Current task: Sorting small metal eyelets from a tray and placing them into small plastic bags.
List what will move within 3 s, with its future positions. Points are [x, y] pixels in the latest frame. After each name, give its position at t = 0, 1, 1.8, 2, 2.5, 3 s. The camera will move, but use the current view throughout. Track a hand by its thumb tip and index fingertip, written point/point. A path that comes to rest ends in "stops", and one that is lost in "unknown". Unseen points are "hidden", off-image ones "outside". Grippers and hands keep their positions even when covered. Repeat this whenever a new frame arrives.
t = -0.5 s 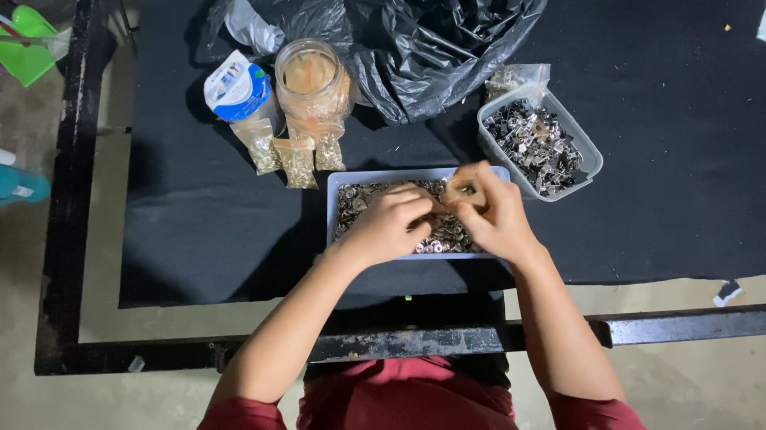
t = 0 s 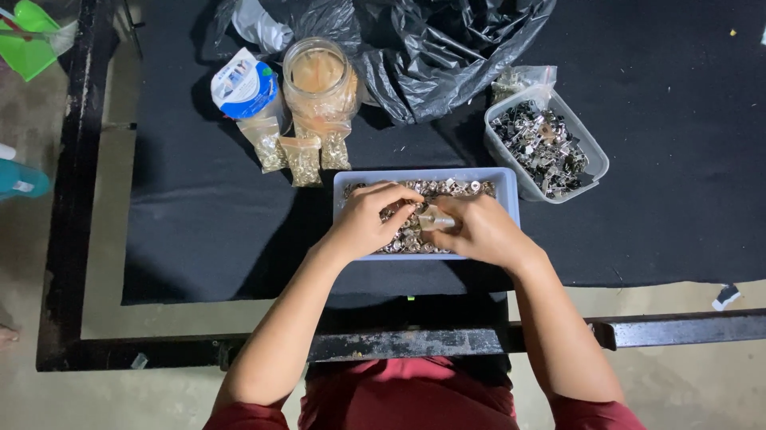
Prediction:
small brownish plastic bag: [438, 219] [494, 187] [464, 204] [460, 203] [457, 206] [508, 180]
left hand: [412, 206]/[422, 200] [472, 239]/[463, 221] [433, 207]/[434, 201] [433, 206]/[433, 202] [424, 209]/[434, 197] [413, 199]/[427, 198]
right hand: [430, 235]/[443, 225] [466, 181]/[471, 187] [448, 204]/[443, 205] [440, 214]/[439, 209] [447, 210]/[439, 215] [488, 167]/[486, 187]

